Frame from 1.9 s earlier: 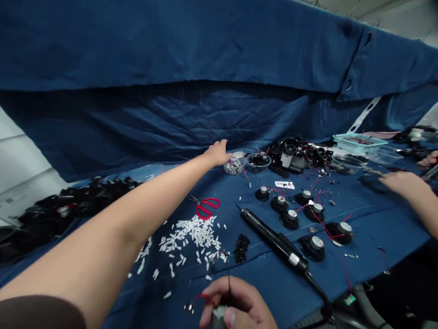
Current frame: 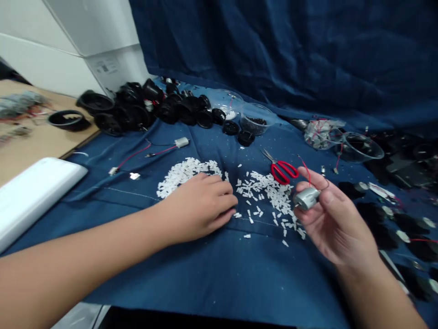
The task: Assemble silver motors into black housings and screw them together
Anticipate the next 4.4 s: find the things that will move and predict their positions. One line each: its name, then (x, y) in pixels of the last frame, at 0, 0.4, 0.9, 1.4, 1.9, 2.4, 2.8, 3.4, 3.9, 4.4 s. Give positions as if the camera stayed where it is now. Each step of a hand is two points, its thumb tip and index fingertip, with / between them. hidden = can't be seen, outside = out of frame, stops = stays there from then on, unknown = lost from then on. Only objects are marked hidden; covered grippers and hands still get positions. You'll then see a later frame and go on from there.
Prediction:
silver motor with red and black wires: (307, 197) (340, 178) (327, 187) (318, 195) (305, 215) (262, 244) (262, 234) (261, 239) (252, 245) (251, 250)
left hand: (233, 208)/(231, 205) (206, 192)/(204, 189) (209, 198)/(213, 197) (206, 198)/(207, 201) (214, 196)/(217, 198) (233, 252)/(235, 257) (230, 252)/(232, 259) (241, 244)/(238, 250) (237, 249)/(234, 248) (236, 248)/(236, 245)
right hand: (320, 189)/(302, 170) (347, 180)/(337, 163) (327, 188)/(326, 169) (315, 196)/(313, 175) (315, 218)/(300, 194) (257, 261)/(259, 237) (259, 246)/(261, 227) (260, 254)/(261, 232) (251, 262)/(252, 239) (250, 267)/(250, 243)

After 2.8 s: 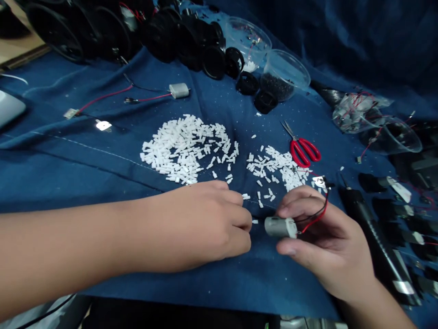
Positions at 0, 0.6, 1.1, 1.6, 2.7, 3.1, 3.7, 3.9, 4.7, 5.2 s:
silver motor with red and black wires: (281, 228) (280, 234) (262, 237) (260, 243) (263, 242) hidden hidden hidden hidden hidden
left hand: (232, 241)/(234, 248) (250, 236)/(244, 240) (242, 239)/(240, 238) (240, 237)/(242, 236) (248, 244)/(245, 243) (263, 278)/(259, 261) (270, 285)/(252, 279) (268, 288)/(241, 281) (272, 282)/(242, 277) (254, 284)/(244, 273)
right hand: (274, 242)/(279, 218) (275, 251)/(282, 226) (257, 255)/(264, 231) (256, 261)/(261, 235) (243, 259)/(256, 239) (252, 251)/(265, 246) (252, 251)/(250, 244) (249, 250)/(252, 243) (247, 248)/(254, 242) (234, 245)/(243, 240)

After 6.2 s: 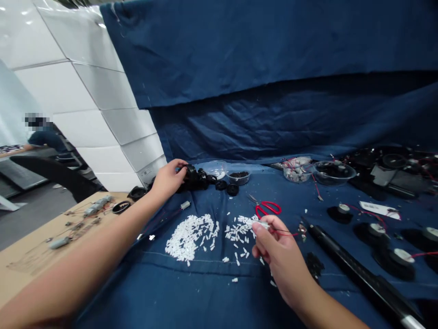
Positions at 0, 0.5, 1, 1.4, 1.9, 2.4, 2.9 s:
silver motor with red and black wires: (261, 227) (247, 236) (237, 243) (233, 247) (231, 252) (228, 260) hidden
round black housing: (183, 171) (217, 238) (223, 245) (223, 247) (221, 251) (221, 258) (205, 213)
left hand: (188, 165)/(192, 165) (214, 219)/(229, 228) (222, 231)/(232, 231) (215, 229)/(233, 229) (212, 236)/(231, 235) (210, 241)/(231, 238) (228, 240)/(233, 194)
right hand: (255, 222)/(258, 226) (243, 239)/(246, 228) (236, 252)/(237, 240) (235, 257)/(238, 244) (232, 262)/(234, 249) (229, 271)/(229, 259) (254, 230)/(247, 243)

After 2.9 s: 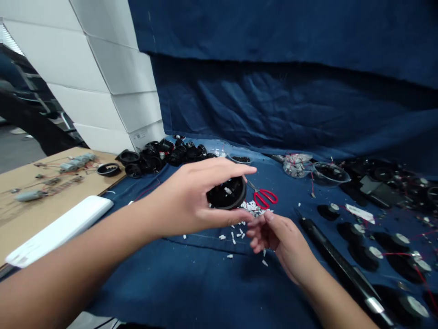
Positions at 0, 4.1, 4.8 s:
round black housing: (227, 192) (250, 270) (263, 274)
left hand: (251, 222)/(262, 177) (247, 279)/(264, 265) (294, 321)/(311, 284)
right hand: (263, 216)/(249, 226) (374, 264)/(347, 260) outside

